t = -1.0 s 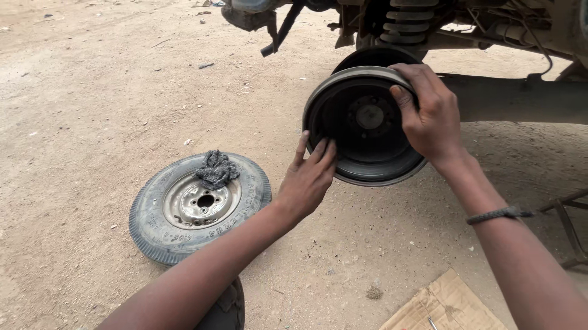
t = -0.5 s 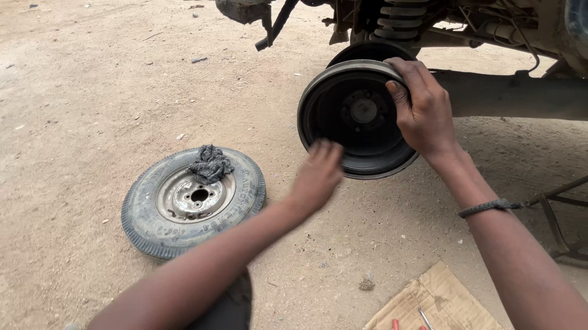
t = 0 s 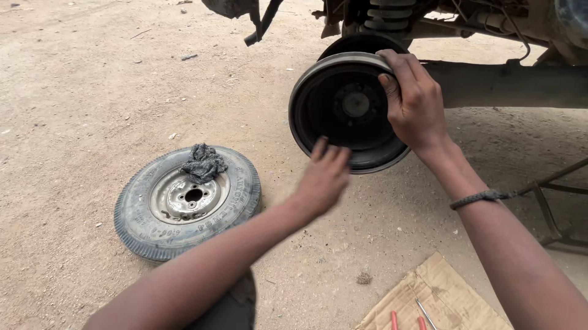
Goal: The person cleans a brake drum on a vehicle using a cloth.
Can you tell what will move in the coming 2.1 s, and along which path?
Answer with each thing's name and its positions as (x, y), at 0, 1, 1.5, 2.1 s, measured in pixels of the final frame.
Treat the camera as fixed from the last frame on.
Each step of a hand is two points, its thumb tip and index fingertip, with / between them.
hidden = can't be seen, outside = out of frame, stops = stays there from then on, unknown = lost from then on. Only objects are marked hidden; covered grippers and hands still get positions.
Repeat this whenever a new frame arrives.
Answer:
left hand: (331, 178)/(337, 166) (356, 185)/(374, 153) (369, 187)/(378, 160) (369, 195)/(377, 151)
right hand: (377, 74)/(378, 55) (384, 74)/(388, 57) (388, 73)/(392, 57) (397, 84)/(400, 64)

